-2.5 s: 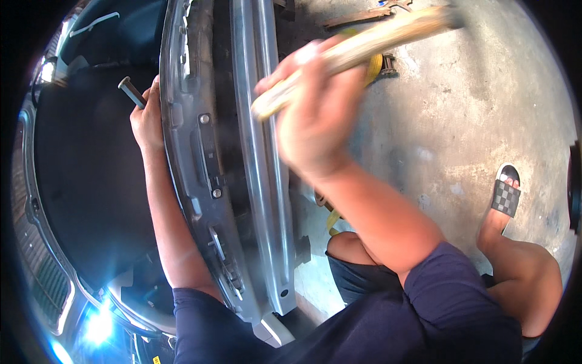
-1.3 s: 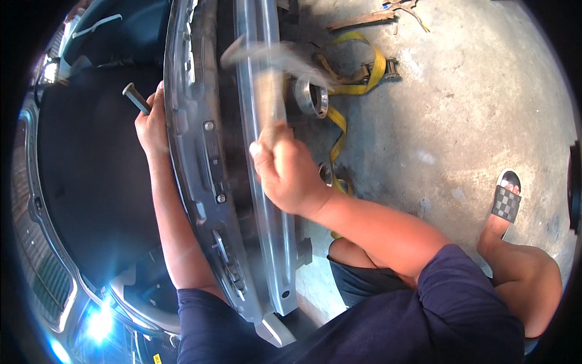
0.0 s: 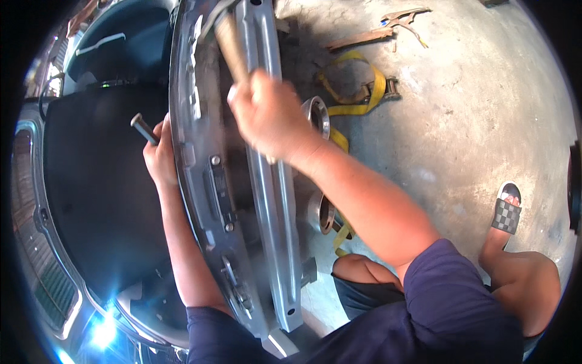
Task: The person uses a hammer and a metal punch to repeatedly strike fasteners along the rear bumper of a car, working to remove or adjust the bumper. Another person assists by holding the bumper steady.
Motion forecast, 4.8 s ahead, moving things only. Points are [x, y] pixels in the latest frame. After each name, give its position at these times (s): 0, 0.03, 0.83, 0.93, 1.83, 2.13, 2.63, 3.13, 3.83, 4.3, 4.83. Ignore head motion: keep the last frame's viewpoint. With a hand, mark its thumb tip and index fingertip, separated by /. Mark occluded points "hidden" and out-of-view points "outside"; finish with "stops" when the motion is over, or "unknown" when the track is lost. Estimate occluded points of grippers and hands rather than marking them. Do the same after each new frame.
wooden-handled pick hammer: [238, 68] [252, 56] [321, 25] [329, 28] [246, 74] [224, 103] [269, 69] [297, 63] [326, 57] [290, 77] [294, 42]
left hand: [165, 124]/[172, 125] [165, 128]/[173, 128] [164, 124]/[171, 124] [163, 116]/[171, 117] [163, 123]/[171, 122] [166, 116]/[172, 117] [166, 120]/[175, 122] [165, 112]/[172, 113] [166, 113]/[174, 117] stops
right hand: [237, 81]/[252, 88] [238, 81]/[255, 89] [299, 10]/[293, 33] [263, 34]/[262, 48] [236, 95]/[252, 111] [226, 124]/[235, 133] [250, 88]/[258, 104] [236, 88]/[237, 94] [287, 45]/[264, 85] [281, 91]/[288, 87] [271, 55]/[293, 50]

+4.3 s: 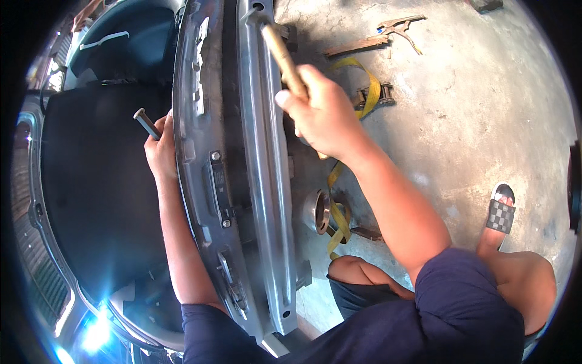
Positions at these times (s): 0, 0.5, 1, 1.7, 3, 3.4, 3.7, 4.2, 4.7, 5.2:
wooden-handled pick hammer: [291, 77] [296, 44] [252, 47] [256, 90] [252, 120] [302, 70] [271, 89] [322, 16] [352, 18] [248, 73]
long steel punch bar: [153, 131] [149, 130] [150, 135] [149, 132] [161, 129] [170, 118] [175, 112] [177, 105] [178, 103] [170, 116]
left hand: [168, 113]/[176, 115] [166, 113]/[173, 115] [166, 119]/[174, 121] [165, 117]/[172, 118] [176, 110]/[184, 118] [179, 106]/[190, 115] [182, 107]/[189, 115] [182, 103]/[188, 107] [182, 104]/[186, 108] [179, 110]/[185, 117]
right hand: [282, 90]/[289, 87] [274, 55]/[295, 51] [238, 65]/[250, 65] [239, 112]/[243, 124] [252, 149]/[261, 146] [273, 95]/[279, 95] [264, 108]/[272, 111] [310, 19]/[308, 34] [340, 9]/[330, 21] [238, 90]/[248, 95]

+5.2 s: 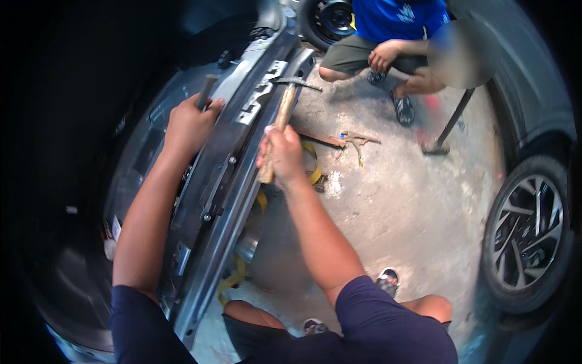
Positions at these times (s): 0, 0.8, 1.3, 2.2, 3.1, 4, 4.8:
wooden-handled pick hammer: [282, 120] [266, 113] [314, 108] [272, 137] [327, 141] [315, 156] [277, 126]
long steel punch bar: [204, 96] [171, 91] [173, 92] [188, 100] [198, 49] outside outside
left hand: [220, 100]/[208, 107] [193, 92]/[192, 96] [197, 93]/[191, 99] [212, 101]/[202, 105] [218, 51]/[192, 54] [238, 73]/[218, 67] [243, 70]/[221, 59]
right hand: [268, 126]/[269, 133] [261, 118]/[257, 126] [299, 105]/[289, 118] [260, 141]/[258, 149] [326, 137]/[315, 142] [311, 147]/[304, 148] [273, 122]/[265, 128]

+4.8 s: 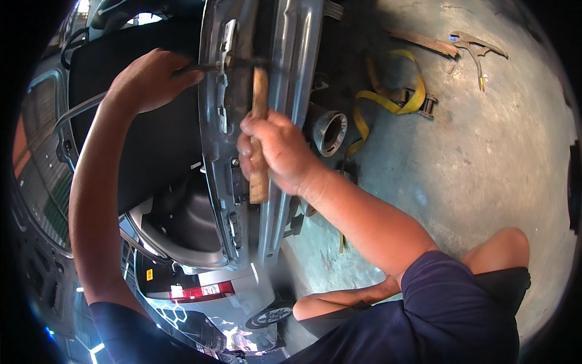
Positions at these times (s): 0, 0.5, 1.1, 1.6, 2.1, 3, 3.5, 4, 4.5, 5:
wooden-handled pick hammer: [259, 114] [312, 120] [291, 132] [287, 130] [343, 20] [172, 96] [191, 101] [202, 105] [200, 102] [203, 92]
long steel punch bar: [103, 97] [103, 100] [101, 116] [102, 132] [277, 218] [295, 51] [293, 40] [295, 54] [293, 53] [290, 51]
left hand: [198, 72]/[178, 78] [201, 76]/[180, 80] [204, 80]/[182, 88] [205, 83]/[185, 94] [285, 166]/[297, 182] [290, 41]/[294, 31] [288, 39]/[295, 28] [297, 46]/[297, 38] stops
right hand: [243, 122]/[243, 127] [297, 112]/[297, 115] [260, 144]/[259, 148] [274, 129]/[272, 133] [321, 31]/[319, 24] [195, 113]/[165, 89] [206, 116]/[182, 96] [211, 117]/[182, 96] [216, 111]/[184, 96] [222, 104]/[193, 86]

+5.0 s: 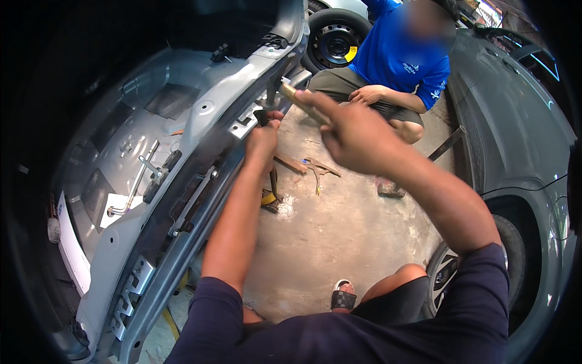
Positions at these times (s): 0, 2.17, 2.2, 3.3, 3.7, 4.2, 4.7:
wooden-handled pick hammer: [309, 107] [329, 76] [331, 64] [341, 59] [334, 68] [333, 57] [327, 64]
long steel punch bar: [264, 120] [271, 115] [270, 115] [275, 142] stops
left hand: [276, 120]/[280, 115] [280, 117]/[283, 112] [280, 117]/[283, 111] [286, 107]/[292, 104] stops
right hand: [332, 129]/[304, 95] [332, 90]/[320, 57] [334, 80]/[325, 47] [341, 86]/[331, 55] [343, 84]/[330, 58] [337, 84]/[326, 53] [336, 81]/[322, 50]

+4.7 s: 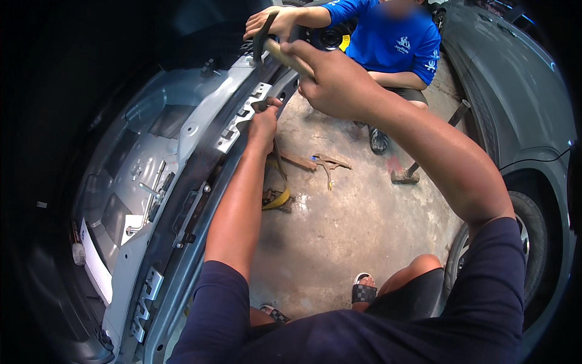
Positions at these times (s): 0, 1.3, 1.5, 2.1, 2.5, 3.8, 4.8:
wooden-handled pick hammer: [296, 64] [278, 161] [264, 172] [301, 155] [319, 151] [288, 135] [255, 164]
long steel punch bar: [274, 146] outside outside [241, 331] [260, 16] [225, 47] [221, 62]
left hand: [277, 108]/[281, 104] [214, 325]/[185, 335] [220, 347]/[198, 352] [213, 302]/[211, 294] unknown
right hand: [308, 79]/[289, 51] [279, 151]/[275, 154] [261, 150]/[260, 157] [297, 145]/[295, 147] [318, 138]/[316, 140] [275, 145]/[271, 141] [248, 177]/[248, 173]

